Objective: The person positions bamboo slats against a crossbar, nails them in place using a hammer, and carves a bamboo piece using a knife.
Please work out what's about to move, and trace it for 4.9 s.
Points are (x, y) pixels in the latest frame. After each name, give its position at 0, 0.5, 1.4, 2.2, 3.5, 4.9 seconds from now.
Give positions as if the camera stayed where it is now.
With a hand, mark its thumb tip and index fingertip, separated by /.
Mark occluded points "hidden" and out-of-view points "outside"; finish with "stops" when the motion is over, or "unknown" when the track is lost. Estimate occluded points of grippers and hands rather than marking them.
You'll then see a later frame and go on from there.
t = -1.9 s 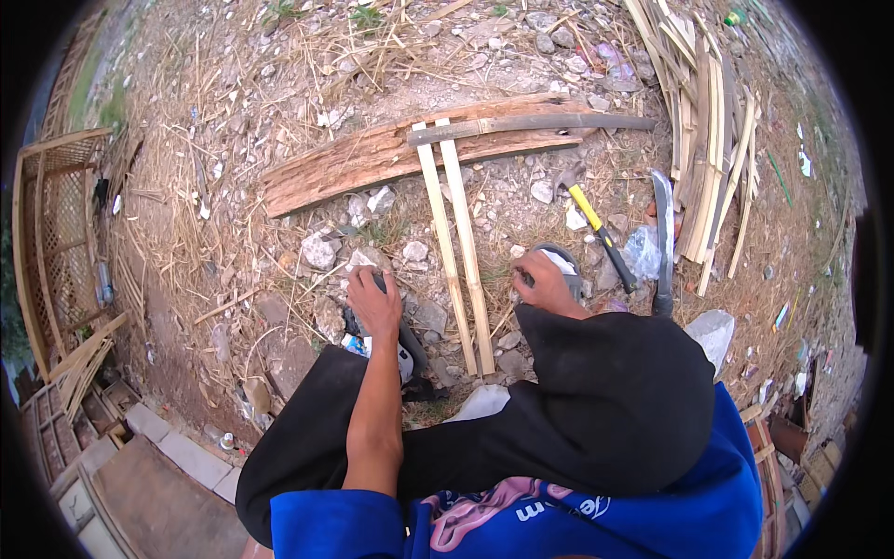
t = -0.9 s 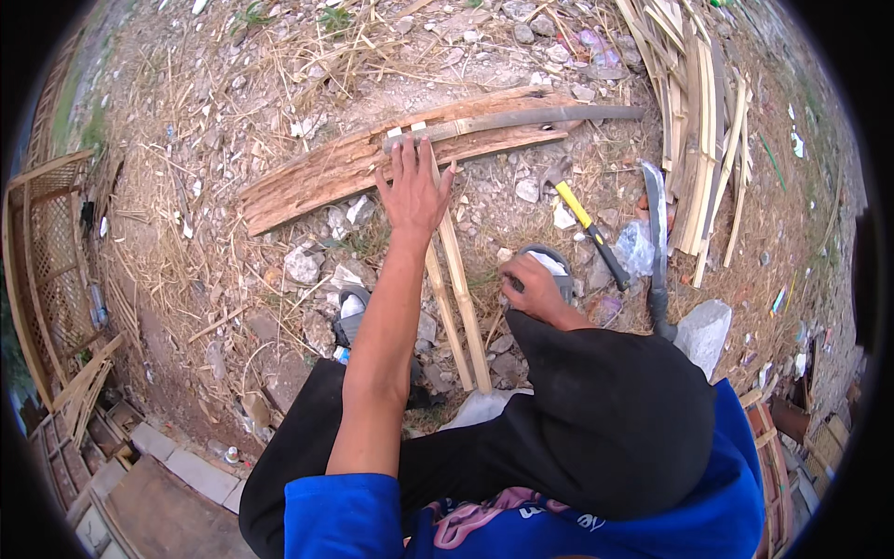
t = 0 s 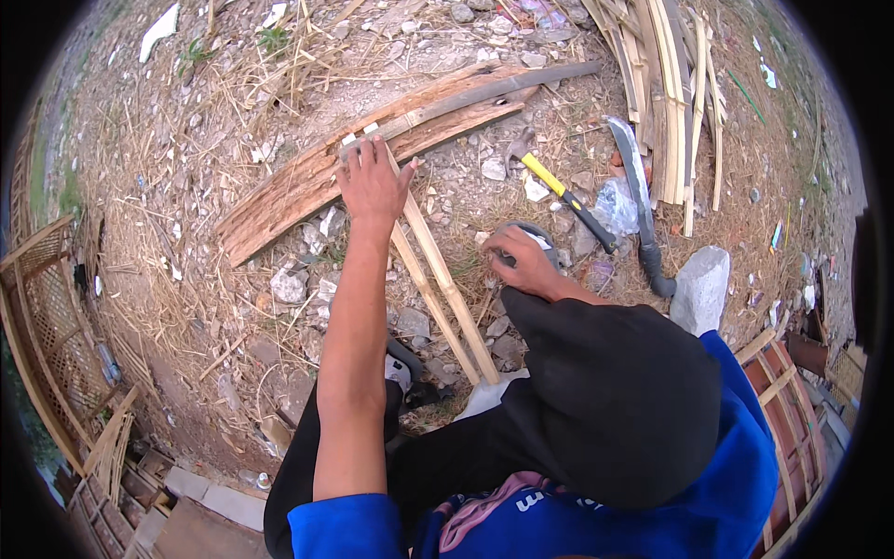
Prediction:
left hand: (414, 163)/(377, 136) (403, 165)/(371, 135) (402, 166)/(370, 135) (391, 166)/(375, 135) (413, 169)/(378, 139) (383, 147)/(363, 138)
right hand: (495, 262)/(489, 250) (618, 209)/(620, 200) (622, 217)/(628, 216) (617, 208)/(627, 197) (413, 105)/(413, 98) (382, 138)/(379, 134)

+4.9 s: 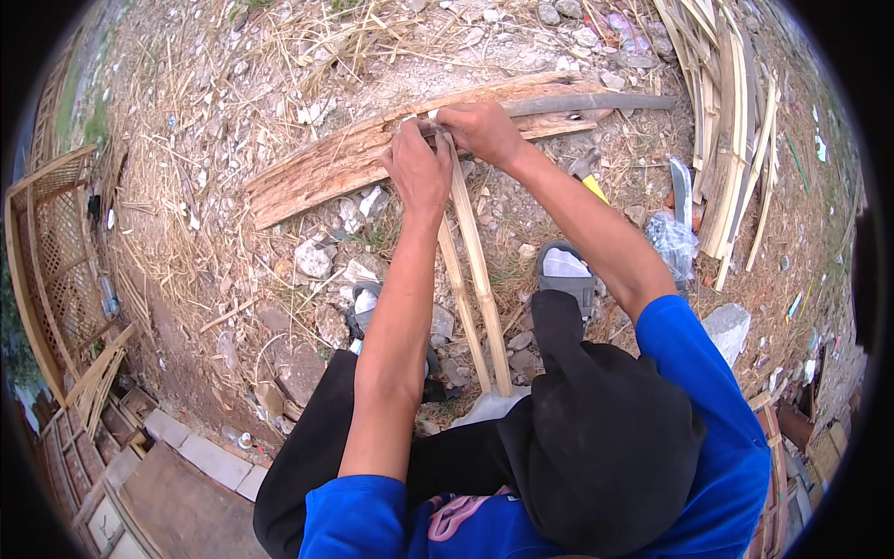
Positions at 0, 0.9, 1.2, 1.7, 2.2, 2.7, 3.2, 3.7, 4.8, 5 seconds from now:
yellow-handled claw hammer: (596, 193) (596, 193) (596, 193) (605, 210) (577, 176) (491, 149) stops
left hand: (445, 135)/(426, 122) (439, 124)/(411, 106) (444, 122)/(416, 109) stops
right hand: (446, 126)/(444, 121) (444, 126)/(445, 124) (466, 127)/(463, 108) (602, 224)/(615, 198) (576, 188)/(578, 168) (494, 159)/(492, 136) stops

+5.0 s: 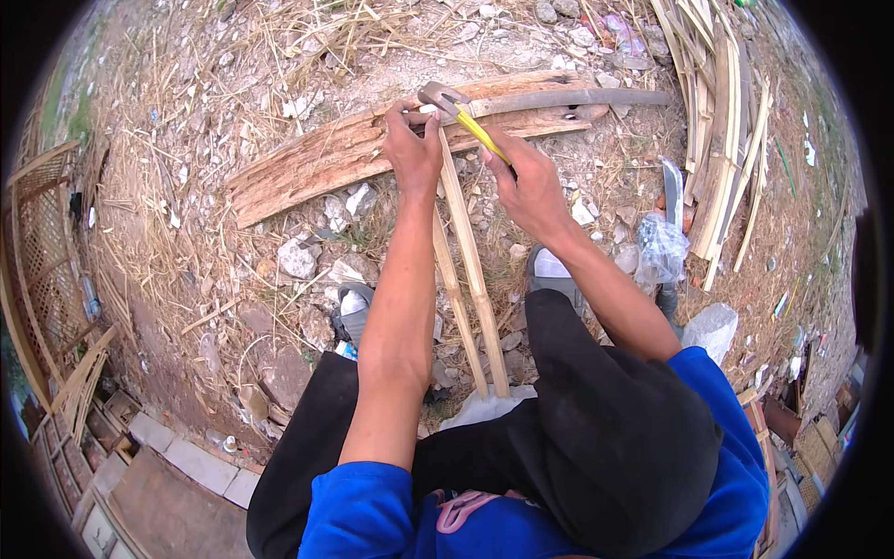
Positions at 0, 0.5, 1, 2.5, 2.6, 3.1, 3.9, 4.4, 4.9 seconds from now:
yellow-handled claw hammer: (486, 141) (485, 150) (491, 143) (521, 84) (520, 83) (496, 133) (495, 110) stops
left hand: (435, 118)/(410, 104) (434, 119)/(411, 104) (435, 118)/(412, 106) (435, 106)/(409, 94) (434, 105)/(410, 92) (431, 107)/(410, 93) (438, 108)/(416, 97) (455, 132)/(418, 108) (458, 145)/(422, 109)
right hand: (488, 154)/(488, 130) (486, 159)/(486, 135) (490, 158)/(492, 131) (499, 107)/(513, 85) (499, 105)/(514, 81) (489, 138)/(488, 114) (484, 114)/(485, 100) stops

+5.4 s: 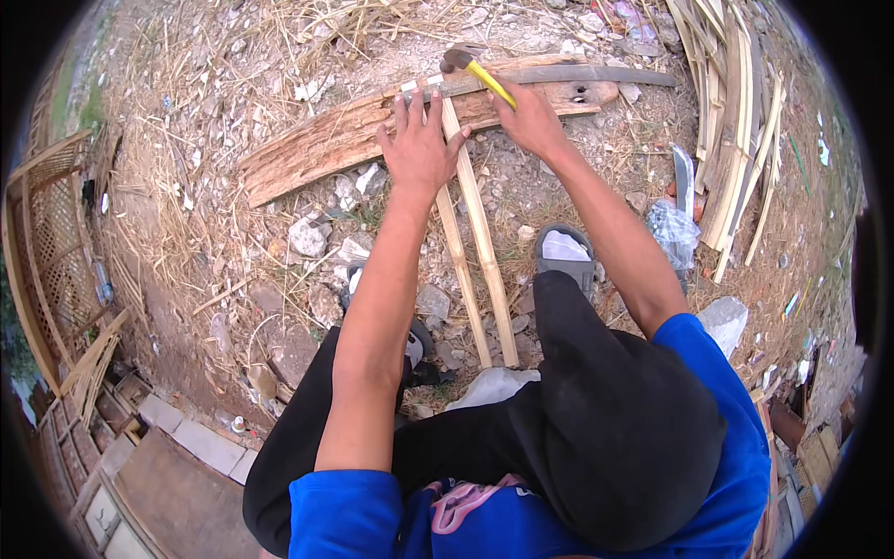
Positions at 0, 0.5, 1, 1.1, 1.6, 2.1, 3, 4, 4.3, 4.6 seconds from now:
yellow-handled claw hammer: (500, 91) (503, 92) (495, 110) (492, 108) (495, 108) (502, 104) (492, 108) (505, 101) (522, 99) (490, 112)
pale bamboo slat: (453, 238) (454, 238) (454, 237) (455, 239) (458, 239) (458, 250) hidden hidden hidden (462, 255)
left hand: (469, 135)/(433, 94) (477, 147)/(434, 95) (475, 144)/(435, 94) (475, 144)/(436, 94) (476, 145)/(457, 89) (491, 140)/(458, 89) unknown
right hand: (494, 96)/(493, 79) (496, 97)/(496, 77) (498, 124)/(494, 94) (496, 123)/(491, 94) (498, 123)/(494, 95) (499, 115)/(498, 85) (496, 121)/(494, 91) (495, 118)/(497, 93) (506, 114)/(510, 84) (493, 127)/(490, 102)

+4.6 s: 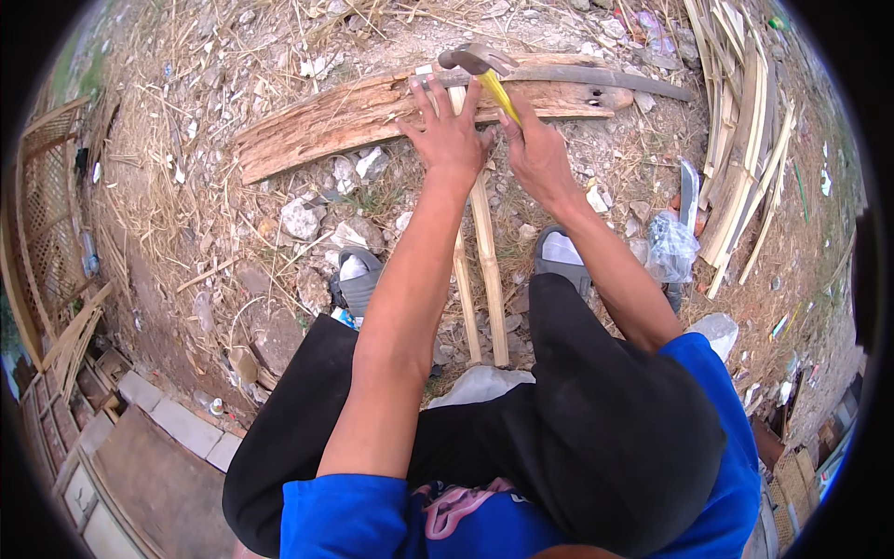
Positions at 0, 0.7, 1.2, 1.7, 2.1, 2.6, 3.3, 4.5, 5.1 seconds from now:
yellow-handled claw hammer: (504, 101) (540, 95) (535, 98) (536, 98) (535, 102) (536, 102) (535, 101) (553, 73) (553, 70)
pale bamboo slat: (460, 245) (456, 230) (449, 222) (457, 224) (453, 232) (452, 237) (446, 220) (429, 140) (436, 141)
left hand: (489, 130)/(473, 77) (496, 115)/(464, 72) (466, 75)/(437, 67) (463, 68)/(448, 74) (458, 66)/(447, 72) (456, 63)/(443, 71) (464, 92)/(423, 61) (482, 168)/(449, 150) (476, 156)/(448, 151)
right hand: (506, 116)/(506, 91) (540, 107)/(547, 86) (532, 109)/(538, 92) (533, 109)/(539, 91) (533, 111)/(537, 92) (532, 110)/(536, 91) (532, 111)/(538, 92) (542, 87)/(555, 71) (545, 76)/(541, 54)

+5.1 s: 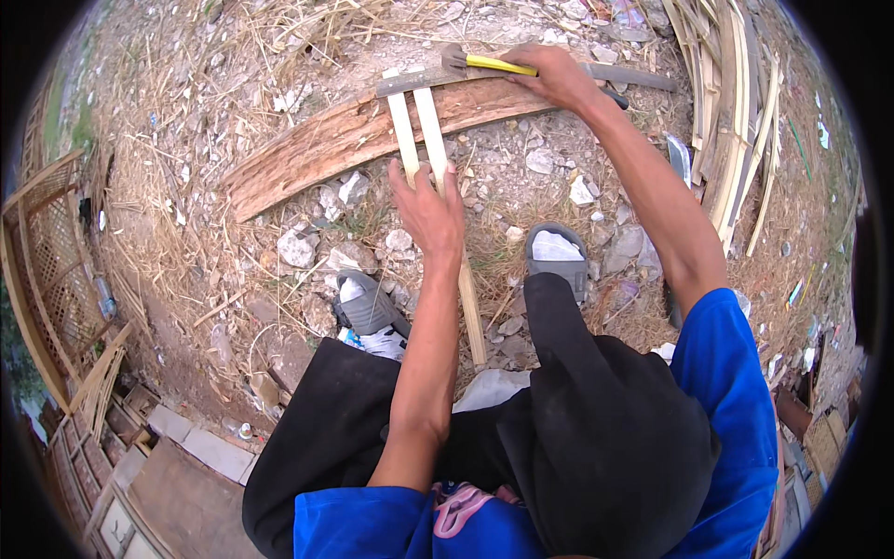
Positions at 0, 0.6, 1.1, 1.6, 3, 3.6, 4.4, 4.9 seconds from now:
yellow-handled claw hammer: (517, 68) (504, 59) (508, 55) stops
pale bamboo slat: (460, 243) (459, 235) (462, 232) (458, 247) (468, 248) (466, 250) (467, 267) (467, 258)
left hand: (451, 170)/(425, 168) (435, 165)/(433, 174) stops

